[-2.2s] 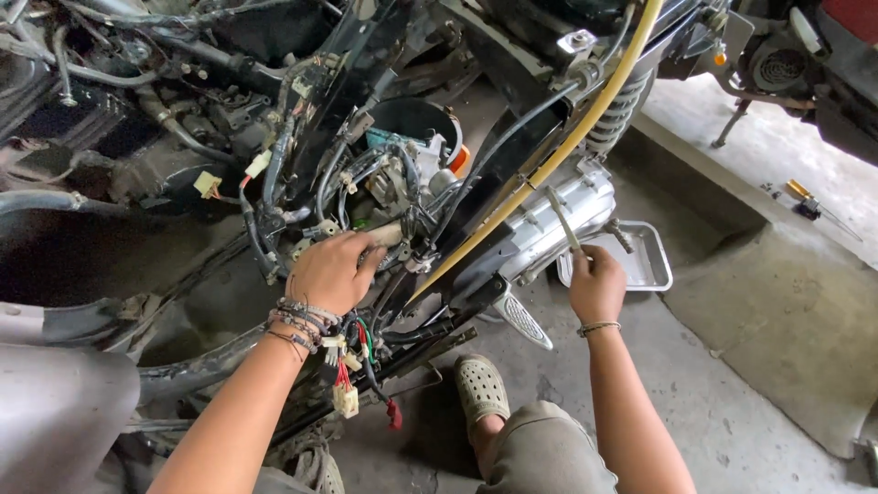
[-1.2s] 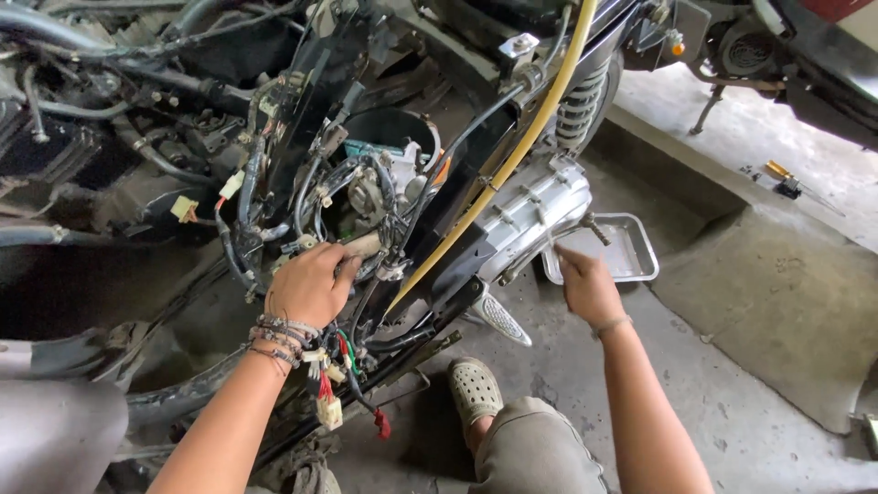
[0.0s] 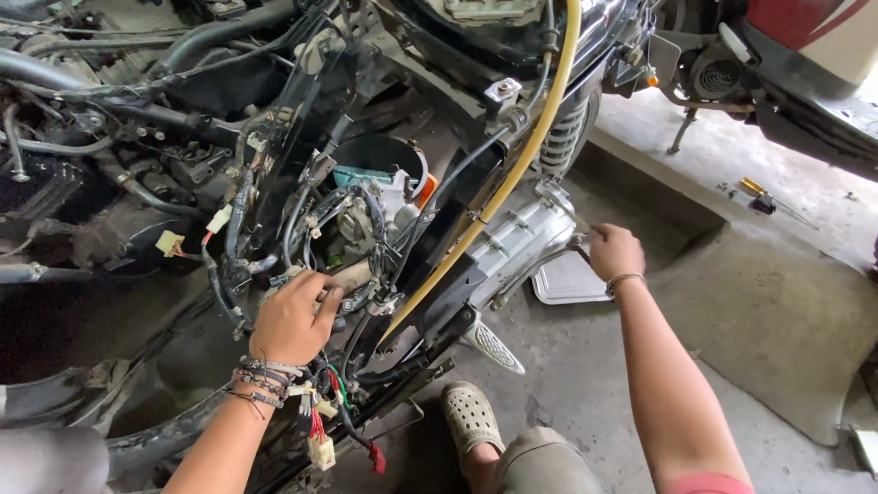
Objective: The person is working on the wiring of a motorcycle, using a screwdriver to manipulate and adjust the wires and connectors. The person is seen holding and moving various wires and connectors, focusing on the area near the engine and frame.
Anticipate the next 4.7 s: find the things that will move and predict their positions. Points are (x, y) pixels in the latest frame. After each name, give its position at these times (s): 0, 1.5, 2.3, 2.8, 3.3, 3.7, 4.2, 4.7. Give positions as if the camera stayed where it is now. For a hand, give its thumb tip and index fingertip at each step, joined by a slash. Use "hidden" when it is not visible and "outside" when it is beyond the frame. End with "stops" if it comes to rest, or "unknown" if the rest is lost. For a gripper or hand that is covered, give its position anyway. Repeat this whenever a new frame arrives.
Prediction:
small beige cleaning brush: (582, 228) (485, 334) (497, 324) (508, 319) (493, 311) (513, 305) (507, 309) (516, 298)
right hand: (597, 235)/(589, 229) (485, 368)/(472, 378) (501, 366)/(495, 365) (510, 348)/(504, 352) (492, 343)/(483, 357) (511, 322)/(502, 345) (505, 325)/(494, 346) (511, 307)/(500, 325)

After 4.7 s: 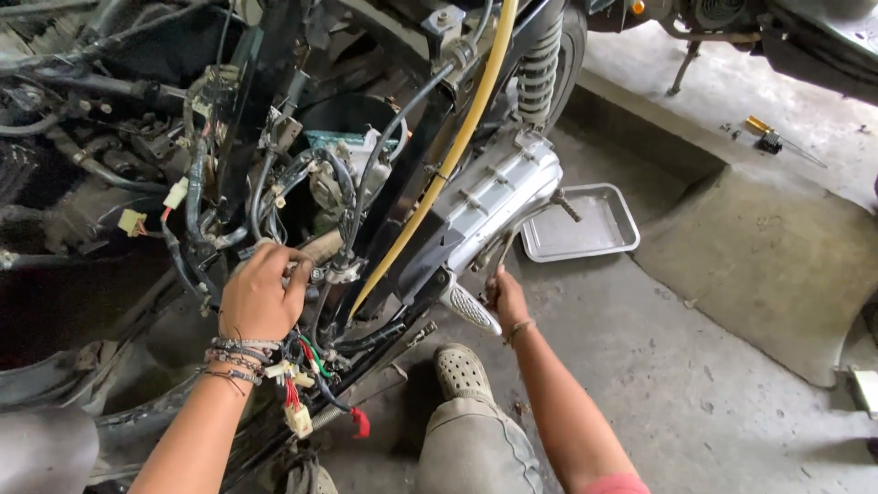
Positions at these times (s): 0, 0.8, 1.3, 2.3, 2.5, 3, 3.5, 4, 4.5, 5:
small beige cleaning brush: (503, 255) (492, 279) (531, 248) (466, 317) (443, 341) (414, 326) (388, 313) (412, 325) (412, 340) hidden
left hand: (306, 261)/(302, 260) (308, 258)/(304, 258) (306, 260)/(302, 261) (240, 328)/(228, 312) (254, 352)/(238, 341) (243, 343)/(251, 333) (260, 322)/(271, 308) (323, 347)/(317, 325) (384, 368)/(393, 362) (395, 401)/(388, 362)
right hand: (499, 265)/(489, 284) (490, 292)/(483, 311) (533, 268)/(529, 285) (539, 337)/(548, 334) (467, 327)/(483, 311) (419, 300)/(426, 290) (426, 330)/(405, 321) (457, 361)/(431, 340) (448, 382)/(426, 350) (421, 326)/(431, 329)

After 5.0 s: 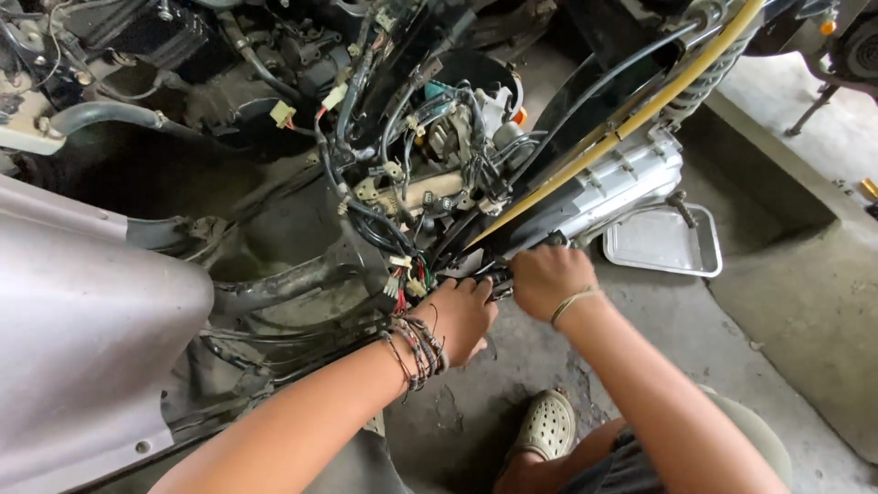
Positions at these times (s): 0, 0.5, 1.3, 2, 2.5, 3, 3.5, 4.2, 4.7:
small beige cleaning brush: hidden hidden (505, 286) (503, 286) (500, 292) (499, 293) (483, 297) (543, 291) (499, 298)
left hand: (481, 344)/(481, 309) (479, 347)/(477, 311) (481, 342)/(481, 310) (485, 335)/(490, 302) (481, 337)/(491, 301) (455, 312)/(466, 297) (443, 309)/(438, 306) (444, 314)/(442, 304) (444, 316)/(448, 299)
right hand: (525, 283)/(530, 290) (533, 286)/(536, 293) (506, 334)/(509, 300) (513, 294)/(517, 319) (509, 301)/(509, 326) (509, 306)/(503, 338) (495, 305)/(518, 311) (552, 307)/(541, 328) (511, 307)/(520, 322)

